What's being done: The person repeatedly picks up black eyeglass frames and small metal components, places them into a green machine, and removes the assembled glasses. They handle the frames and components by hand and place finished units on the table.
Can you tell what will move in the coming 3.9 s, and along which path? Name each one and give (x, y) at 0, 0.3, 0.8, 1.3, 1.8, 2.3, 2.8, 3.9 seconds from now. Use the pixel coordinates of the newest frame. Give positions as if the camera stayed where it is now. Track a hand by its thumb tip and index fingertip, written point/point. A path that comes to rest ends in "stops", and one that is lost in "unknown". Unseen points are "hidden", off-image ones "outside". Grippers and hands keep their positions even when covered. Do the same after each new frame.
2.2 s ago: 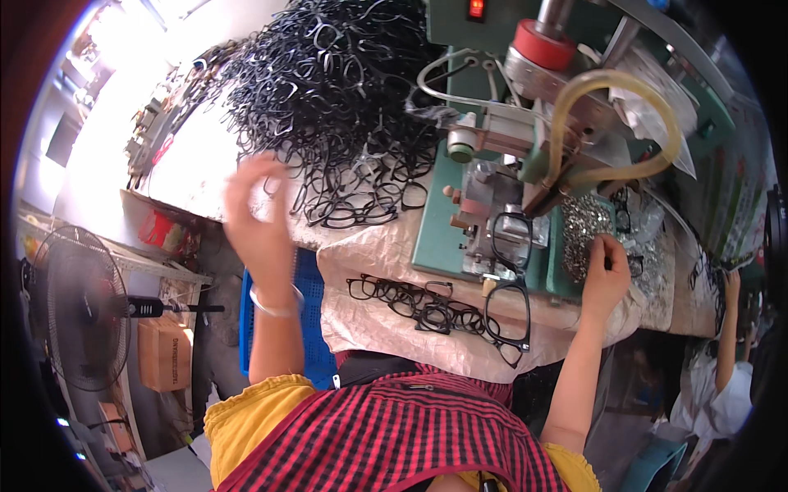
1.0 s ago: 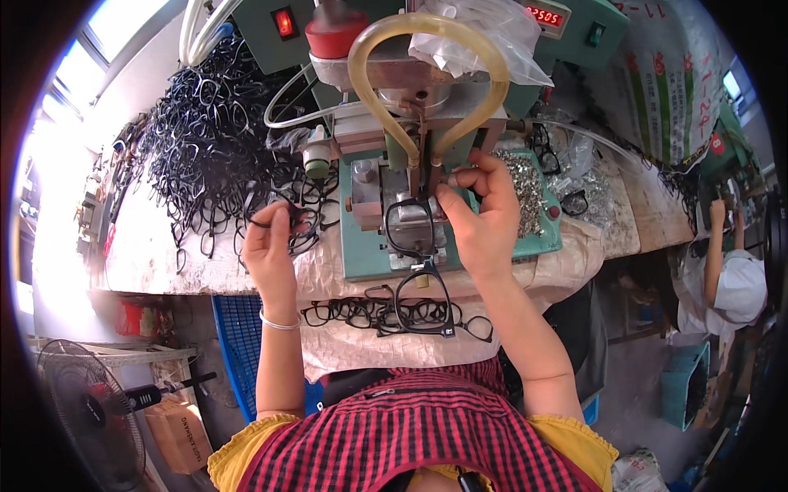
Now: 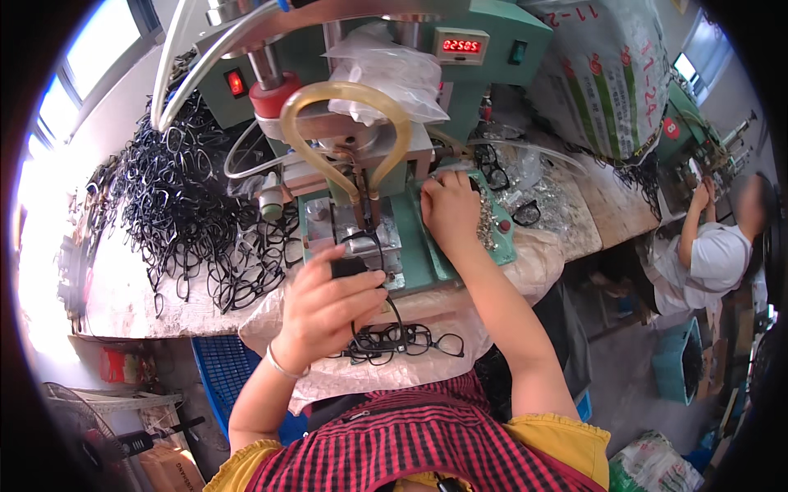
black eyeglass frame: hidden hidden (208, 266) (248, 267) (225, 260) (374, 295) stops
left hand: (373, 309)/(374, 296) (186, 294)/(181, 285) (196, 265)/(195, 248) (217, 248)/(232, 239) (259, 250)/(258, 244) (373, 306)/(388, 297) (177, 274)/(175, 268) (240, 249)/(246, 245)
right hand: (430, 197)/(431, 193) (489, 226)/(491, 225) (481, 222)/(481, 214) (389, 221)/(392, 207) (379, 235)/(390, 198) (452, 226)/(455, 219) (484, 213)/(486, 208) (388, 224)/(396, 197)

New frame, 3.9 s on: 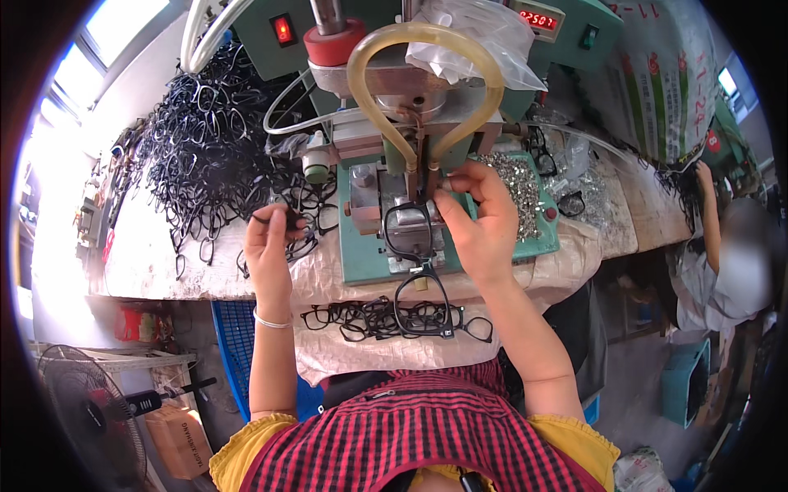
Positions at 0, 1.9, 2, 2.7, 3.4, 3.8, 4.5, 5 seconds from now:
black eyeglass frame: (283, 224) (400, 277) (400, 277) (400, 277) hidden hidden hidden hidden
clear eyeglass frame: hidden hidden hidden (233, 169) (268, 179) (316, 198) (331, 185) (379, 252)
left hand: (276, 211)/(282, 208) (235, 205)/(236, 204) (231, 205)/(235, 201) (245, 186)/(232, 196) (285, 183)/(261, 196) (352, 187)/(326, 198) (349, 161)/(330, 167) (398, 294)/(386, 311)
right hand: (439, 199)/(450, 171) (522, 226)/(527, 220) (521, 228)/(525, 221) (427, 196)/(447, 160) (503, 209)/(509, 204) (522, 201)/(525, 194) (417, 201)/(445, 162) (424, 225)/(427, 200)

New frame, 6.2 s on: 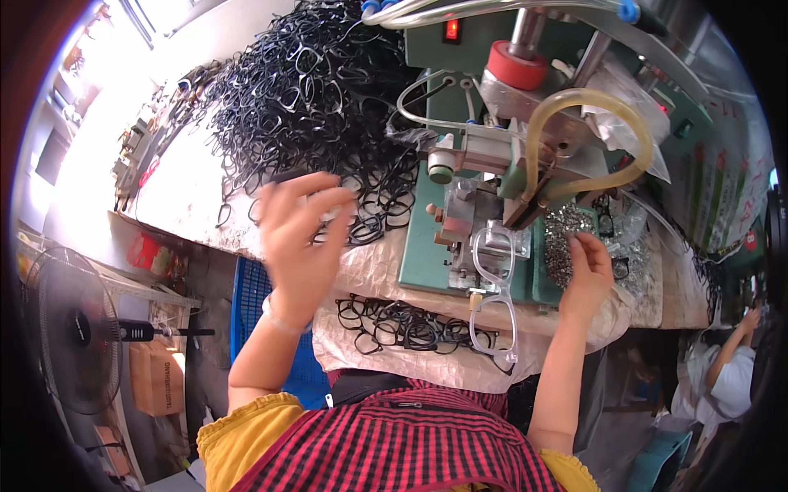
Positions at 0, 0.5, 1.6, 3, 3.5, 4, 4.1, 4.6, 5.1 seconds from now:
black eyeglass frame: hidden (310, 202) (421, 158) (489, 290) (489, 290) (489, 290) (489, 290) hidden hidden
black eyeglass frame: hidden hidden hidden hidden (389, 200) (358, 210) (349, 178) (434, 147) (499, 289)
left hand: (341, 208)/(347, 198) (306, 179)/(309, 180) (416, 159)/(416, 143) (362, 468)/(373, 480) (391, 191)/(389, 183) (350, 196)/(355, 189) (343, 181)/(354, 172) (422, 158)/(423, 137) (473, 305)/(502, 300)
right hand: (575, 242)/(576, 234) (597, 315)/(602, 310) (503, 221)/(528, 197) (581, 245)/(584, 240) (571, 258)/(574, 252) (521, 224)/(538, 203) (515, 224)/(537, 195) (510, 222)/(533, 190) (565, 258)/(574, 249)

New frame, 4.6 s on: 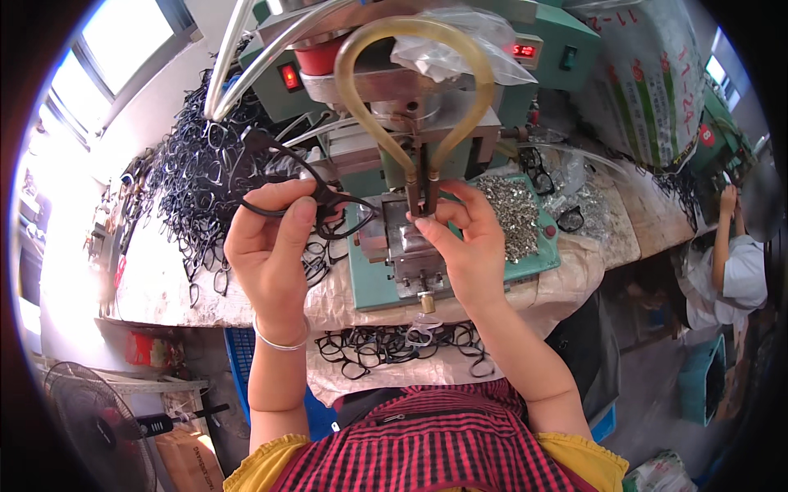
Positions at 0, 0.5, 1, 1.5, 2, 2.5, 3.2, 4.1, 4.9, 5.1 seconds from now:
black eyeglass frame: (310, 191) (427, 290) (420, 293) (420, 293) (420, 293) (420, 293) hidden hidden hidden hidden
black eyeglass frame: hidden hidden hidden (311, 223) (295, 232) (291, 247) (417, 295) stops
black eyeglass frame: hidden hidden hidden hidden hidden hidden hidden hidden (258, 264) (229, 273)
left hand: (303, 205)/(299, 185) (412, 311)/(432, 299) (314, 302)/(308, 287) (313, 222)/(315, 217) (284, 218)/(288, 210) (287, 251)/(290, 233) (415, 307)/(426, 295) (252, 312)/(249, 293) (257, 257)/(251, 255) (205, 250)/(232, 235)
right hand: (420, 224)/(435, 186) (508, 231)/(513, 220) (516, 215)/(517, 210) (500, 212)/(501, 206) (469, 221)/(475, 208) (426, 225)/(440, 193) (503, 229)/(507, 224) (525, 229)/(526, 219) (433, 225)/(447, 193) (417, 225)/(432, 185)

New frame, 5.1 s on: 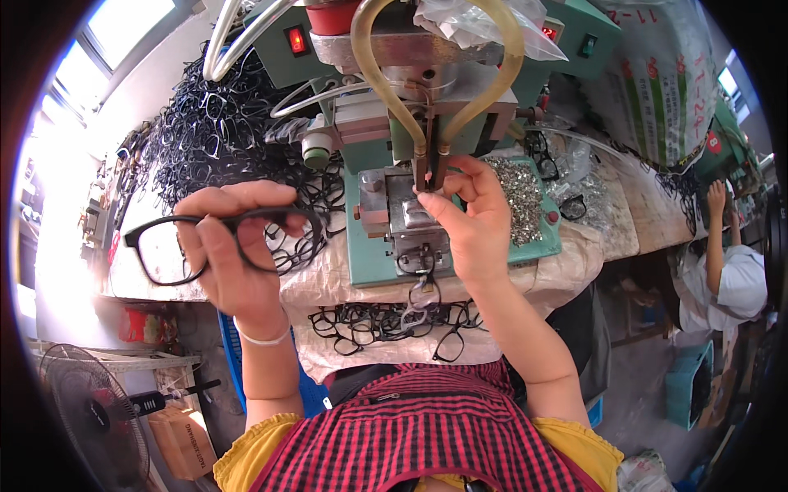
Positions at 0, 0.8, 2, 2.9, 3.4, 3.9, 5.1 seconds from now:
black eyeglass frame: (224, 244) (440, 268) (426, 268) hidden hidden hidden hidden
black eyeglass frame: hidden hidden (276, 234) (432, 272) hidden hidden (423, 271)
left hand: (200, 218)/(229, 202) (450, 241)/(458, 264) (256, 196)/(270, 211) (467, 359)/(422, 321) (466, 335)/(427, 312) (287, 227)/(288, 192) (278, 231)/(303, 248)
right hand: (424, 200)/(442, 159) (518, 205)/(520, 199) (473, 202)/(477, 184) (510, 208)/(513, 192) (503, 208)/(507, 199) (508, 216)/(509, 203) (443, 201)/(459, 171)

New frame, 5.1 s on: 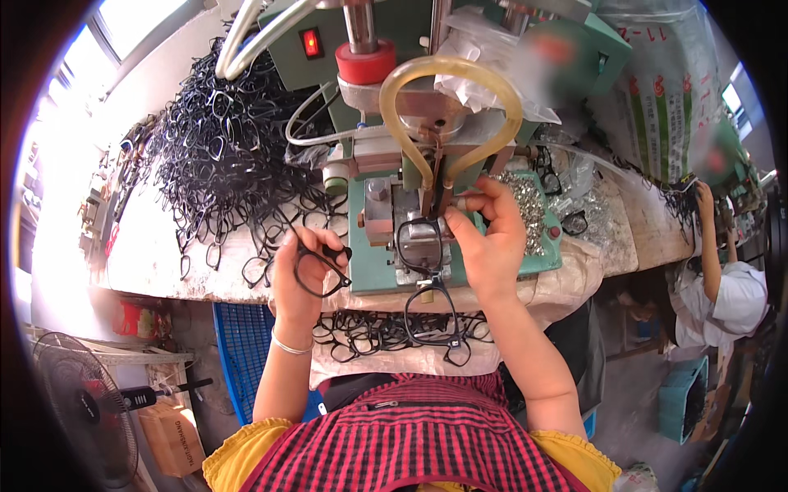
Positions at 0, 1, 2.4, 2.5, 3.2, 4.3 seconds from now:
black eyeglass frame: (320, 264) (425, 273) (425, 278) (425, 278) hidden hidden
black eyeglass frame: hidden hidden (276, 237) (275, 239) (321, 238) (429, 280)
left hand: (283, 232)/(307, 251) (437, 260)/(451, 269) (278, 219)/(281, 226) (272, 224)/(278, 236) (376, 215)/(353, 242) (279, 267)/(264, 247)
right hand: (450, 212)/(467, 182) (515, 216)/(519, 212) (458, 216)/(463, 205) (454, 213)/(460, 200) (444, 225)/(454, 188) (532, 201)/(532, 196)

